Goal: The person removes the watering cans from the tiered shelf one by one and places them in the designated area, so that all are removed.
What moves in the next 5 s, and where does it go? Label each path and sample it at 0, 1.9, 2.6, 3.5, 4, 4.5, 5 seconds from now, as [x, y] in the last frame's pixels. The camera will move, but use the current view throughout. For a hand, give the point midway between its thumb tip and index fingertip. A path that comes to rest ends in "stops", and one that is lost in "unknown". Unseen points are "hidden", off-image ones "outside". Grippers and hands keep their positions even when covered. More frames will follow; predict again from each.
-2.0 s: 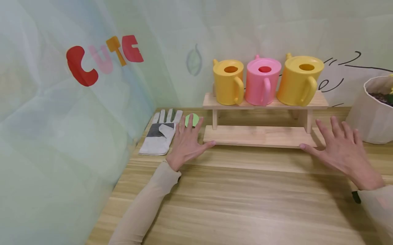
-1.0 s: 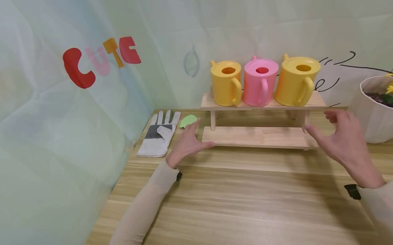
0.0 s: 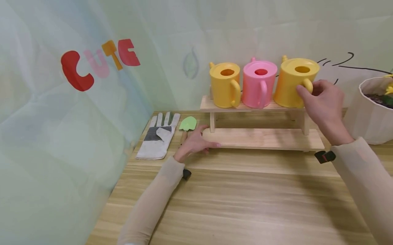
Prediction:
large yellow watering can: [296, 82] [305, 87] [318, 106] [319, 140] [315, 153] [316, 157] [315, 160]
right hand: [293, 88] [307, 101] [322, 124] [321, 161] [316, 172] stops

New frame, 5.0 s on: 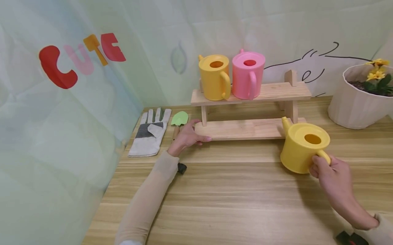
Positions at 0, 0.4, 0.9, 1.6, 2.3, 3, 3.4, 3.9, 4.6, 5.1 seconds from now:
large yellow watering can: [304, 148] [303, 150] [305, 153] [306, 153] [302, 156] stops
right hand: [304, 162] [304, 166] [304, 170] [298, 170] [308, 162] [310, 121] [283, 108] [262, 93] [245, 83] [240, 82]

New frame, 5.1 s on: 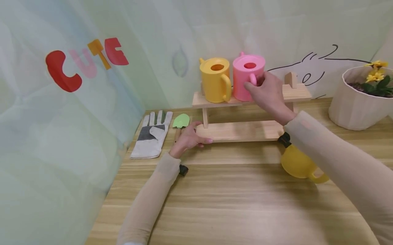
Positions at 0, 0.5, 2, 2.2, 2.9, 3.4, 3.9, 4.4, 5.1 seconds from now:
pink watering can: [247, 78] [247, 78] [251, 78] [253, 78] [254, 84] [258, 91] [263, 101] [265, 114] [264, 130]
right hand: [241, 84] [238, 84] [248, 85] [249, 86] [253, 94] [258, 105] [263, 117] [264, 132] [262, 147]

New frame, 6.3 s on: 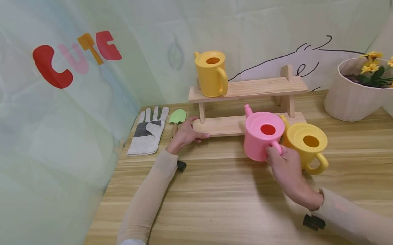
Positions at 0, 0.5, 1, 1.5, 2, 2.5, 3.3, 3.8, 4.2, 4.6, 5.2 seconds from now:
pink watering can: [263, 135] [264, 140] [262, 145] [263, 147] stops
right hand: [261, 152] [262, 157] [260, 160] [260, 162] [261, 165] [260, 167] [265, 163] [269, 150] [263, 130] [250, 111] [228, 87]

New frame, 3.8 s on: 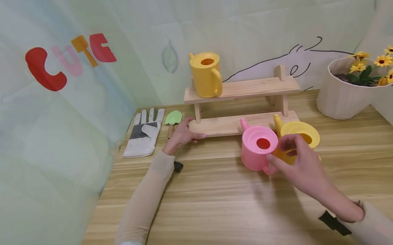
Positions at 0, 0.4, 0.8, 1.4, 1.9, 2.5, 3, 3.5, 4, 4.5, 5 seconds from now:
small yellow watering can: [206, 75] [206, 75] [206, 75] [206, 75] [206, 75] [206, 74] [206, 74] [208, 74] [210, 77] [211, 83] [214, 95]
right hand: [264, 148] [258, 129] [245, 111] [223, 88] [208, 74] [205, 80] [205, 80] [207, 80] [210, 84] [212, 92] [217, 106]

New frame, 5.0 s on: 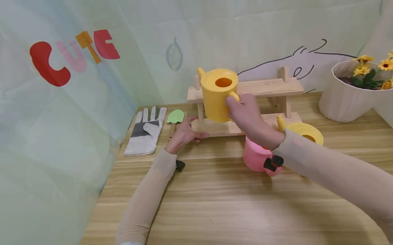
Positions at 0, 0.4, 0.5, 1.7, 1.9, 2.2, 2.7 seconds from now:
small yellow watering can: [219, 95] [221, 110] [221, 113] [223, 147] [223, 147] [223, 149] hidden
right hand: [223, 106] [227, 123] [228, 126] [227, 162] stops

